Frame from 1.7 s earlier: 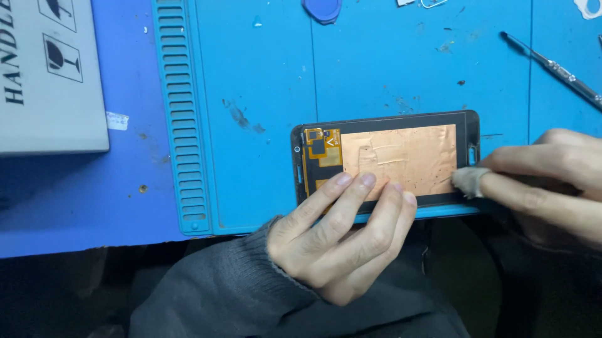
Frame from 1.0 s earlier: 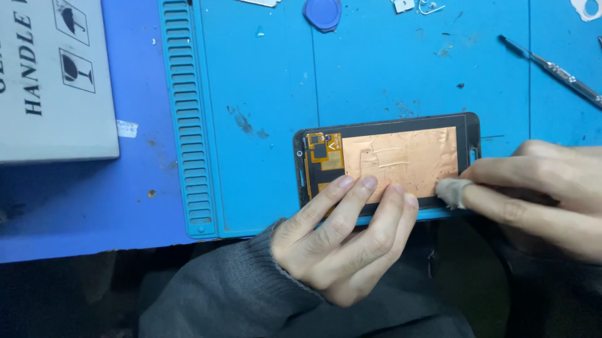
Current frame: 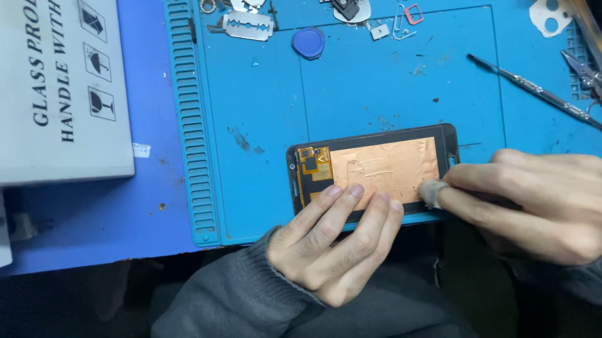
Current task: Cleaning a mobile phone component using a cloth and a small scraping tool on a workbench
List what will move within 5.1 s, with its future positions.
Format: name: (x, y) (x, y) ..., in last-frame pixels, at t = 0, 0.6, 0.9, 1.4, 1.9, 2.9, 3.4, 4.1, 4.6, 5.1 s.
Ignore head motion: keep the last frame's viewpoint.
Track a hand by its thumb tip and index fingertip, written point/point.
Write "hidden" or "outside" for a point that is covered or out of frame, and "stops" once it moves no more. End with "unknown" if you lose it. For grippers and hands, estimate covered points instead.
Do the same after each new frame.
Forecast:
small grey cleaning cloth: (433, 193) (449, 192) (452, 192) (455, 189) (454, 187) (445, 192) (446, 192) (442, 199) (440, 203) (437, 197)
left hand: (389, 230)/(398, 206) (382, 231)/(393, 200) (379, 229)/(390, 201) (382, 224)/(392, 201) (383, 220)/(389, 201) (379, 224)/(388, 203) (380, 226)/(390, 203) (381, 219)/(386, 201) (383, 224)/(392, 203) (380, 226)/(391, 202)
right hand: (476, 215)/(429, 184) (482, 212)/(442, 186) (477, 214)/(422, 190) (479, 202)/(445, 190) (474, 196)/(448, 190) (454, 193)/(444, 195) (444, 193)/(457, 221) (456, 205)/(449, 202) (471, 218)/(445, 186) (458, 193)/(430, 173)

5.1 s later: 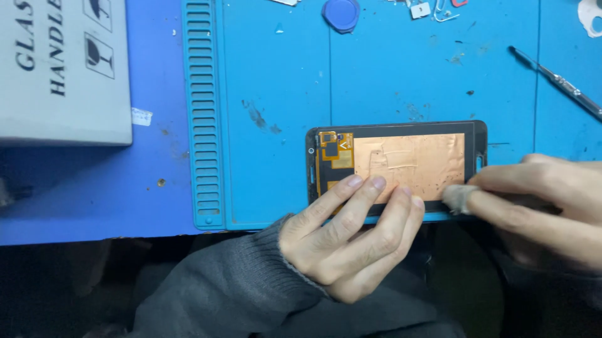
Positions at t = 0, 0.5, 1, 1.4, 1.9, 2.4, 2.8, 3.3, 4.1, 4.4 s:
small grey cleaning cloth: (458, 198) (465, 194) (463, 197) (421, 210) (485, 157) (533, 91) (491, 161) (475, 199) (506, 235) (471, 228)
left hand: (410, 229)/(420, 202) (410, 227)/(417, 203) (413, 224)/(414, 211) (400, 231)/(400, 222) (394, 232)/(395, 229) (393, 232)/(392, 233) (386, 236)/(391, 238) (382, 214)/(395, 221) (394, 217)/(401, 225) (400, 248)/(402, 246)
right hand: (482, 196)/(452, 172) (499, 214)/(454, 188) (474, 201)/(447, 183) (461, 250)/(427, 212) (454, 170)/(474, 183) (518, 96)/(544, 137) (492, 166)/(494, 199) (519, 260)/(466, 206) (517, 246)/(494, 229) (484, 255)/(472, 220)

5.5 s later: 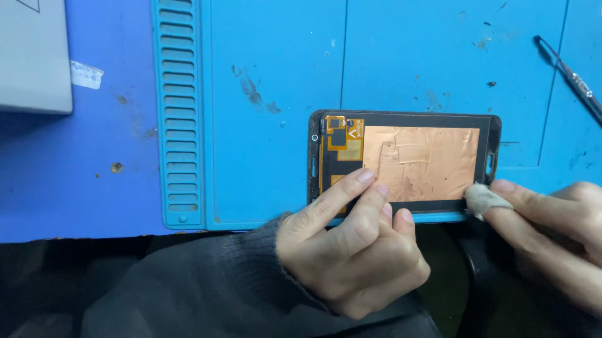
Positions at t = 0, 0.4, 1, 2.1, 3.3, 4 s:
small grey cleaning cloth: (485, 200) (467, 192) (483, 193) (469, 185) (483, 191) (474, 192)
left hand: (404, 235)/(403, 225) (405, 222)/(399, 221) (413, 220)/(407, 222) (418, 234)/(410, 224) (419, 241)/(412, 226) (414, 233)/(410, 227)
right hand: (501, 230)/(484, 183) (501, 222)/(464, 170) (507, 218)/(478, 178) (480, 197)/(467, 184) (494, 191)/(476, 180) (482, 193)/(466, 178)

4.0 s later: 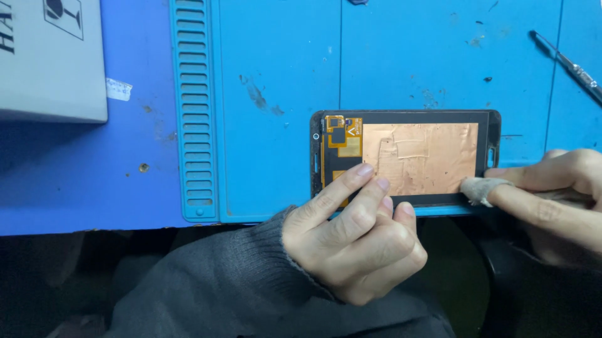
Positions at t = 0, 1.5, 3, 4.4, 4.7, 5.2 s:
small grey cleaning cloth: (481, 191) (478, 188) (464, 192) (463, 192) (443, 201) (458, 197)
left hand: (403, 226)/(404, 222) (404, 224)/(404, 224) (410, 229)/(408, 220) (403, 224)/(397, 237) (401, 228)/(393, 241) (396, 227)/(393, 240)
right hand: (488, 191)/(474, 176) (479, 184)/(470, 171) (468, 195)/(452, 189) (497, 246)/(449, 181) (479, 245)/(429, 196) (473, 175)/(451, 153)

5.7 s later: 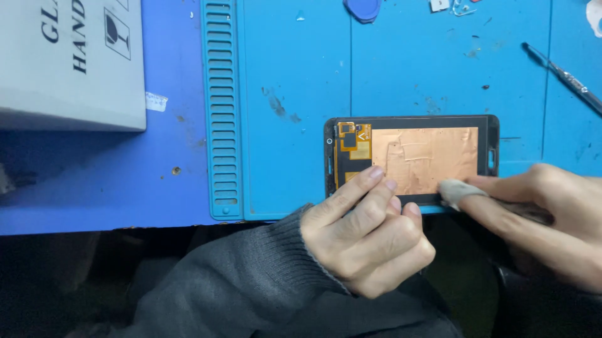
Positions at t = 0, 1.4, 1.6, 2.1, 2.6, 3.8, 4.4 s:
small grey cleaning cloth: (459, 192) (470, 194) (449, 185) (438, 178) (451, 193) (426, 191) (436, 192)
left hand: (394, 207)/(411, 222) (403, 211)/(416, 224) (406, 208)/(416, 227) (406, 212)/(415, 229) (403, 211)/(416, 227) (399, 208)/(415, 225) (388, 198)/(399, 235)
right hand: (467, 214)/(433, 184) (476, 204)/(447, 166) (480, 207)/(448, 180) (464, 201)/(434, 179) (467, 218)/(422, 186) (477, 228)/(423, 191) (465, 207)/(422, 188)

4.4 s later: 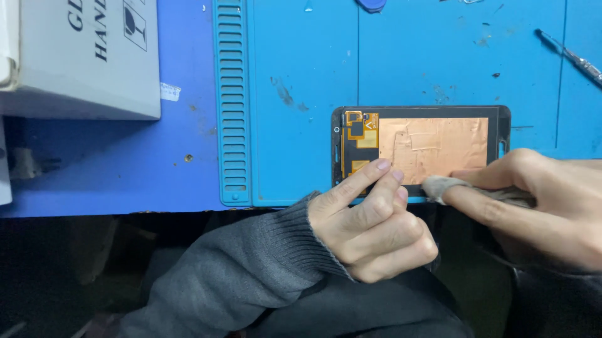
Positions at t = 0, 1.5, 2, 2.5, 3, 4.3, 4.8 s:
small grey cleaning cloth: (444, 188) (416, 178) (423, 104) (409, 176) (438, 130) (462, 86) (410, 163)
left hand: (393, 189)/(404, 226) (381, 249)/(391, 245) (365, 242)/(387, 245) (380, 239)/(396, 252) (394, 229)/(392, 259) (372, 236)/(383, 260) (368, 252)/(383, 256)
right hand: (473, 203)/(430, 183) (428, 182)/(389, 152) (448, 131)/(423, 98) (454, 202)/(405, 168) (458, 131)/(428, 108) (445, 83)/(481, 132) (458, 198)/(408, 158)

